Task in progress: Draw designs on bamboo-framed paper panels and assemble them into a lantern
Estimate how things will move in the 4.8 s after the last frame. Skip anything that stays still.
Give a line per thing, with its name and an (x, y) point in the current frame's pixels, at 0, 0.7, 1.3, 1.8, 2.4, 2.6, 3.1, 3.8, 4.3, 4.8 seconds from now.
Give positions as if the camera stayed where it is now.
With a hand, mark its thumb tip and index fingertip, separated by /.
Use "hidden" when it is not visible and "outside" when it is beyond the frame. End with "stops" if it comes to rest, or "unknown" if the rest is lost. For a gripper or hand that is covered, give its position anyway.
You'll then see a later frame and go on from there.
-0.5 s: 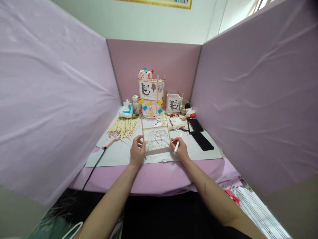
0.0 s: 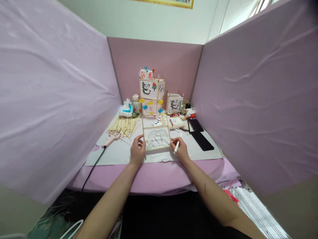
bamboo-framed paper panel with line drawing: (157, 139) (157, 139) (157, 139) (157, 140) (158, 140) (158, 141) (159, 146) (165, 147) stops
white marker pen: (176, 147) (177, 146) (177, 146) (177, 146) (177, 146) (177, 146) (178, 145) (183, 133) (175, 132) (176, 136)
left hand: (145, 142)/(143, 136) (145, 141)/(142, 137) (144, 140)/(140, 136) (145, 141)/(141, 137) (145, 141)/(144, 137) (146, 142)/(143, 136) (146, 146)/(148, 142) (153, 146)/(154, 143) (162, 140)/(163, 140) (163, 140)/(165, 141)
right hand: (171, 143)/(174, 143) (171, 143)/(173, 143) (171, 143)/(174, 143) (171, 143)/(173, 142) (172, 143)/(173, 143) (172, 143)/(173, 143) (175, 142)/(176, 144) (175, 133)/(174, 133) (168, 136)/(170, 137) (168, 139)/(171, 140)

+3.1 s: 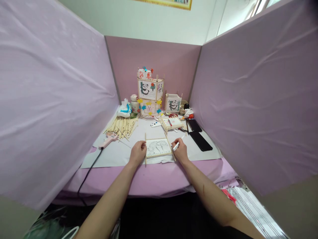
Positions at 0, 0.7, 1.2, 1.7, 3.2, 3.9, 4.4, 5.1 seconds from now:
bamboo-framed paper panel with line drawing: (158, 147) (164, 148) stops
white marker pen: (176, 146) (181, 134) (174, 133) (174, 137) stops
left hand: (145, 147)/(147, 143) (151, 147)/(153, 143) (161, 141)/(162, 141) stops
right hand: (173, 143)/(174, 144) (174, 134)/(173, 134) (166, 136)/(169, 138) (167, 139)/(170, 141) stops

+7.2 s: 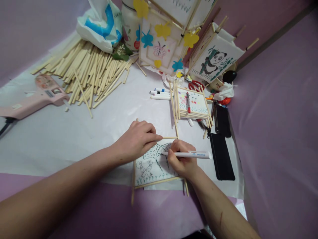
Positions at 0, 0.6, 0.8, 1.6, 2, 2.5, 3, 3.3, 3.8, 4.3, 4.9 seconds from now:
white marker pen: (185, 155) (189, 154) (190, 154) (191, 153) (190, 153) (189, 154) (192, 154) (191, 153) (190, 156) (187, 156) (187, 158)

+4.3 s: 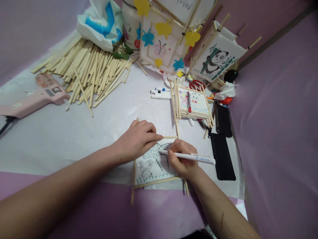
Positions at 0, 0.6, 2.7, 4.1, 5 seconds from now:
bamboo-framed paper panel with line drawing: (157, 162) (157, 162) (149, 164) (148, 155) (146, 154)
white marker pen: (187, 156) (188, 158) (184, 175) (188, 166) (160, 138)
left hand: (159, 141)/(162, 140) (159, 141)/(162, 140) (126, 144)/(129, 118) (124, 138)/(129, 119) (126, 136)/(134, 132)
right hand: (168, 151)/(172, 158) (169, 152)/(173, 159) (178, 170)/(181, 157) (179, 159)/(181, 153) (144, 141)/(142, 143)

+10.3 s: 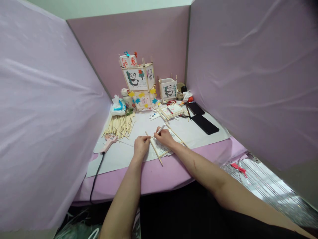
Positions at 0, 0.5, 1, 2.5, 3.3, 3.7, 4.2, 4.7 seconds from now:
white marker pen: (160, 130) (160, 130) (161, 129) (161, 129) (165, 127) (165, 124) (162, 128) (163, 128)
right hand: (155, 134)/(157, 136) (156, 133)/(158, 135) (157, 134)/(158, 136) (158, 133)/(159, 135) (159, 131)/(161, 133) stops

